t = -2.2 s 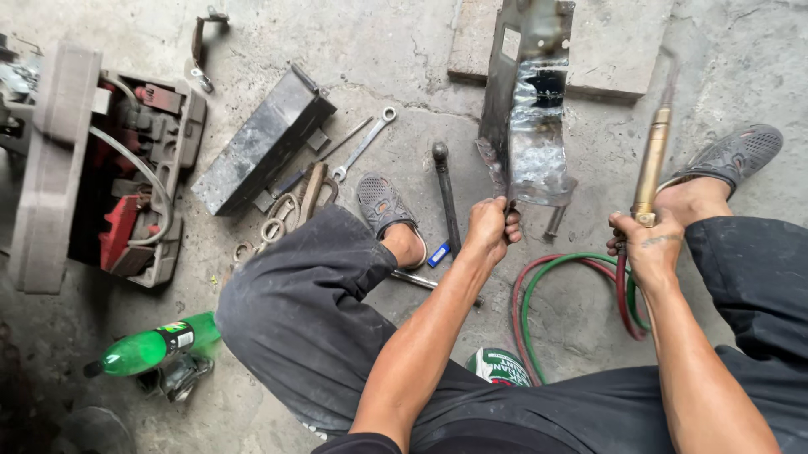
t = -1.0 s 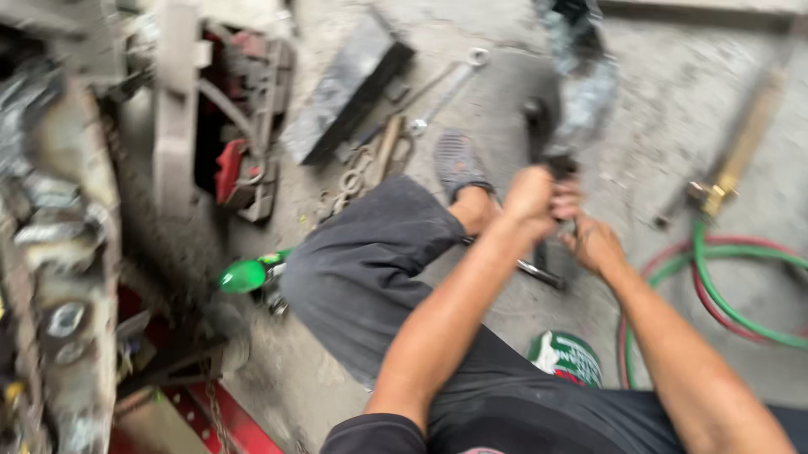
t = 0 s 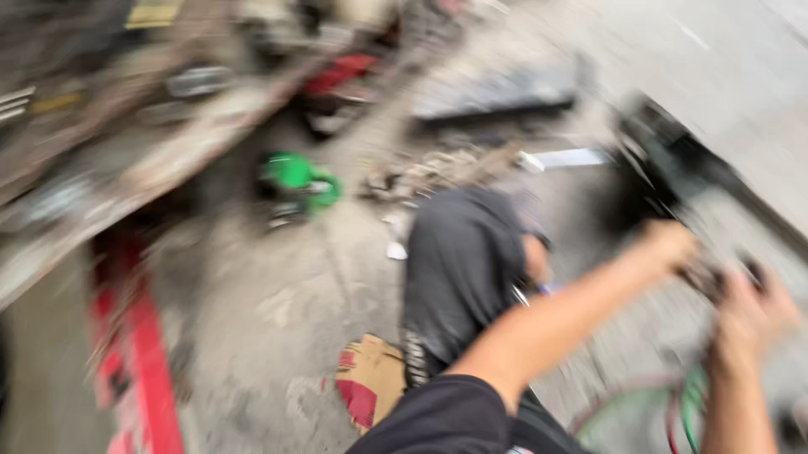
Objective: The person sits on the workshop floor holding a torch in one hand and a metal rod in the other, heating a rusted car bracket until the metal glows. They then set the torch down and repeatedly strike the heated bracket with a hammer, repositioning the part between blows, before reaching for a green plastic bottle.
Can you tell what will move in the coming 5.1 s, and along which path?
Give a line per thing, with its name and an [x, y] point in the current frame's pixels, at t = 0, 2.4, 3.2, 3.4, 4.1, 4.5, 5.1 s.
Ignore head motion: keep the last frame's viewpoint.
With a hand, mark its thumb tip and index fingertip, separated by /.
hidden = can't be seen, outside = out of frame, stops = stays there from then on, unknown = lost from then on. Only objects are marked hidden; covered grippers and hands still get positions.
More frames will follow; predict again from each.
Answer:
curved sheet-metal car bracket: [669, 164] [677, 205] [677, 205] [677, 205] [669, 221] [642, 231] [626, 232]
yellow-handled body hammer: hidden hidden [680, 344] [664, 331] [640, 349] [637, 318] [695, 297]
steel dolly block: hidden hidden hidden [226, 62] [501, 152] [578, 177] [528, 234]
left hand: [697, 228]/[718, 234] outside unknown
right hand: [733, 252]/[730, 240] [567, 204]/[569, 206] [669, 333]/[670, 333] [654, 322]/[652, 323] [635, 341]/[624, 343] [634, 310]/[629, 309] [681, 296]/[681, 288]

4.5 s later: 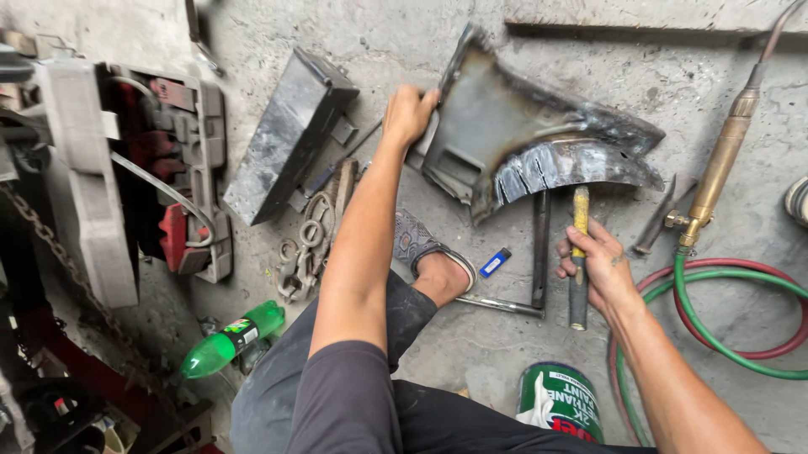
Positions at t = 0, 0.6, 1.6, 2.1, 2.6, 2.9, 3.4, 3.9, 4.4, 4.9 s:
curved sheet-metal car bracket: [524, 129] [517, 133] [505, 124] [509, 106] [516, 103] [520, 101] [522, 104] [521, 107] [525, 100] [503, 101]
yellow-handled body hammer: [579, 233] [612, 180] [611, 210] [579, 169] [573, 165] [689, 198] [669, 200] [597, 174] [590, 180] [660, 199]
steel dolly block: [427, 129] [439, 210] [470, 172] [491, 119] [512, 81] [513, 84] [515, 82] [515, 85] [514, 84] [509, 116]
left hand: [438, 93]/[429, 103] [440, 171]/[438, 174] [460, 157]/[462, 144] [498, 122]/[480, 108] [531, 72]/[512, 79] [530, 78]/[515, 87] [531, 76]/[517, 81] [530, 78]/[518, 81] [533, 74]/[517, 74] [522, 98]/[507, 109]
right hand: [570, 229]/[568, 227] [596, 191]/[593, 177] [600, 237]/[599, 240] [578, 199]/[575, 199] [577, 198]/[576, 199] [631, 195]/[631, 198] [613, 203]/[611, 202] [591, 203]/[594, 202] [584, 209]/[586, 202] [615, 219]/[617, 211]

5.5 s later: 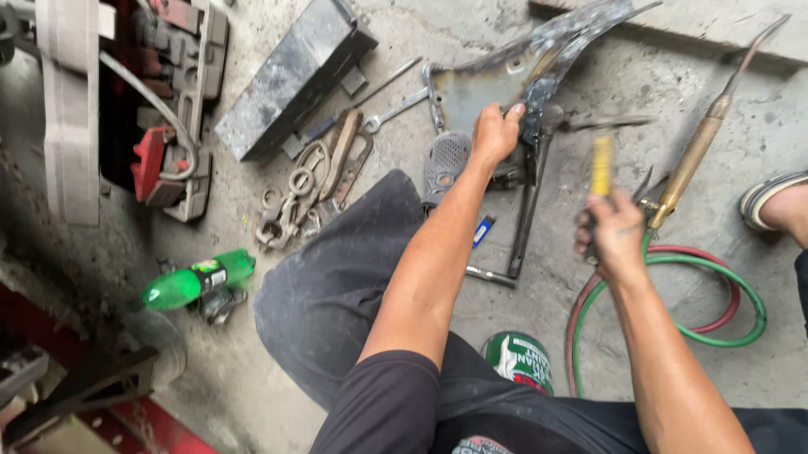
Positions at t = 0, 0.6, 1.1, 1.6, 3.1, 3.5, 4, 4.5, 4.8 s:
curved sheet-metal car bracket: [511, 76] [507, 82] [511, 79] [513, 77] [523, 82] [530, 86] [524, 83] [533, 82] [522, 76]
yellow-handled body hammer: [601, 170] [576, 167] [618, 162] [633, 154] [653, 163] [627, 163] [573, 136] [651, 149] [582, 129]
steel dolly block: [511, 111] [508, 125] [514, 115] [517, 98] [522, 72] [540, 58] [544, 50] [540, 58] [546, 45]
left hand: [524, 99]/[508, 108] [519, 115]/[502, 126] [527, 107]/[511, 118] [530, 90]/[512, 104] [532, 67]/[521, 66] [548, 56]/[536, 55] [553, 53]/[540, 51] [553, 54]/[542, 45] [562, 48]/[548, 37]
right hand: [587, 197]/[591, 183] [567, 197]/[577, 174] [583, 181]/[591, 165] [605, 166]/[608, 167] [634, 185]/[638, 169] [595, 176]/[599, 180] [587, 167]/[592, 155] [622, 168]/[630, 153] [565, 167]/[574, 149]

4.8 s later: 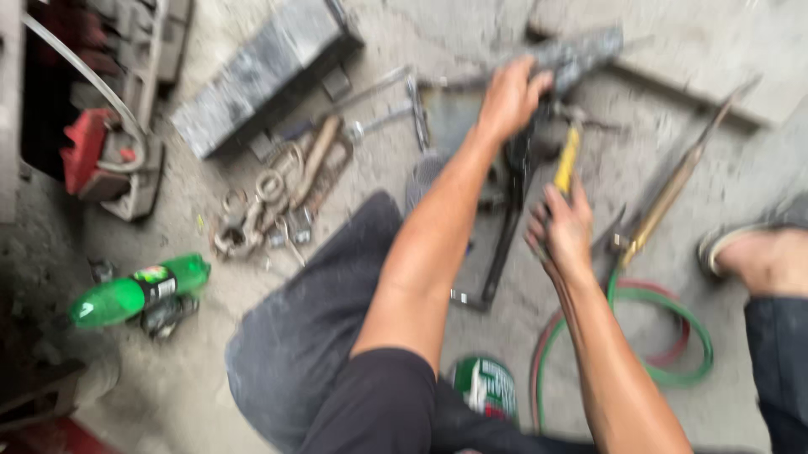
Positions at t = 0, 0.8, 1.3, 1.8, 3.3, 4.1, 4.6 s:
yellow-handled body hammer: [567, 161] [555, 180] [586, 180] [530, 163] [511, 199] [534, 187] [522, 218]
steel dolly block: [538, 73] [548, 72] [541, 82] [490, 114] [484, 129] [480, 128] [477, 133]
left hand: [554, 79]/[540, 65] [560, 72]/[549, 62] [561, 74]/[546, 64] [500, 100]/[492, 102] [487, 119]/[478, 121] [486, 120]/[475, 118] [484, 125]/[472, 122]
right hand: [548, 197]/[557, 180] [559, 206]/[569, 193] [551, 203]/[566, 178] [569, 227]/[552, 184] [560, 250]/[535, 211] [568, 246]/[545, 210] [555, 278]/[534, 241]

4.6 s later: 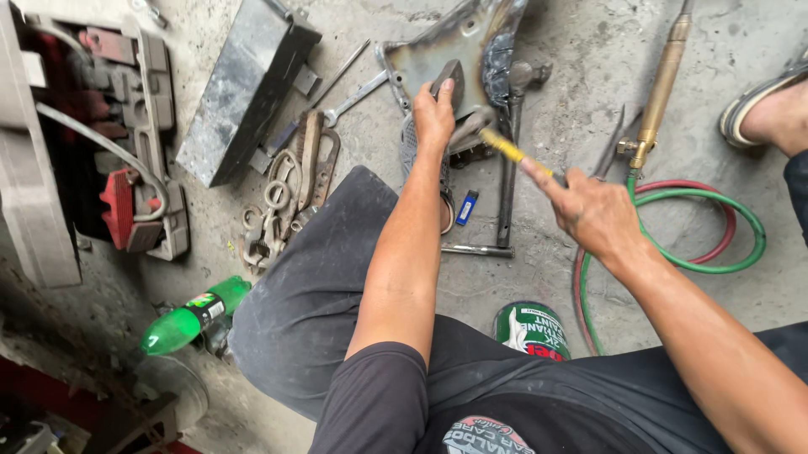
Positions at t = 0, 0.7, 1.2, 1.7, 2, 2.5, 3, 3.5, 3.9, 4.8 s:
curved sheet-metal car bracket: [465, 53] [454, 56] [451, 57] [450, 63] [453, 63] [461, 56] [464, 50] [464, 45] [471, 43] [478, 41]
yellow-handled body hammer: [508, 149] [542, 182] [548, 174] [577, 174] [557, 179] [547, 165] [573, 132] [553, 110] [690, 106] [552, 94]
steel dolly block: [448, 83] [476, 111] [473, 112] [474, 111] [473, 111] [477, 109] [480, 105] [479, 84] [472, 27] outside
left hand: [450, 73]/[441, 75] [472, 88]/[460, 98] [471, 92]/[459, 99] [470, 94]/[459, 103] [473, 93]/[461, 103] [477, 94]/[468, 105] [480, 91]/[471, 100] [480, 79]/[470, 84] [477, 21]/[467, 20] outside
right hand: [560, 199]/[525, 167] [547, 206]/[542, 189] [554, 200]/[557, 173] [552, 204]/[555, 186] [539, 210]/[549, 185] [550, 191]/[557, 165] [553, 156]/[562, 132] [550, 136]/[557, 123] [666, 138]/[678, 123] [545, 137]/[551, 126]

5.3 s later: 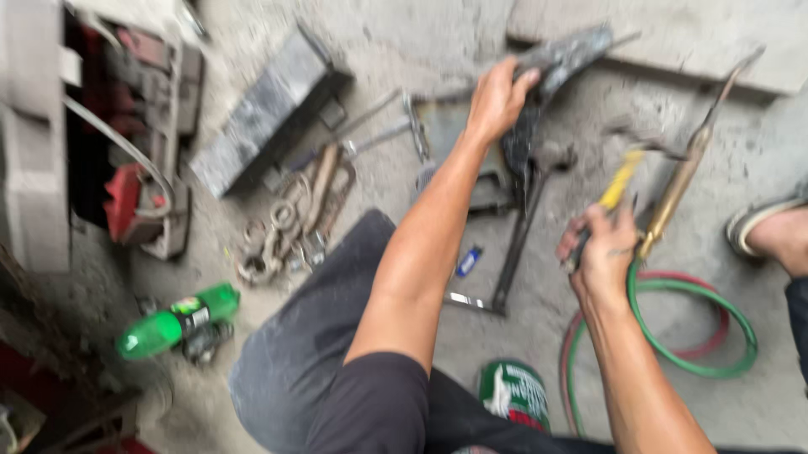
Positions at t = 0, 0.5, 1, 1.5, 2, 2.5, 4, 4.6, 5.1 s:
curved sheet-metal car bracket: [511, 111] [504, 107] [505, 113] [499, 117] [478, 128] [490, 122] [511, 137] [531, 121] [532, 124]
yellow-handled body hammer: [619, 184] [548, 164] [557, 185] [562, 203] [584, 223] [584, 228] [643, 195] [659, 174] [618, 141]
steel dolly block: [526, 71] [526, 78] [518, 87] [511, 113] [509, 269] [555, 291] stops
left hand: [538, 67]/[525, 59] [536, 74]/[524, 68] [531, 85]/[520, 78] [515, 100]/[504, 94] [497, 240]/[488, 236] [470, 200]/[465, 198] [522, 188]/[481, 189] [556, 202]/[541, 197] [510, 183]/[502, 191]
right hand: [576, 199]/[586, 188] [547, 190]/[562, 169] [548, 216]/[563, 190] [546, 240]/[566, 210] [578, 260]/[588, 234] [579, 270]/[592, 253] [624, 236]/[625, 232] [642, 235]/[659, 214] [612, 196]/[627, 166]

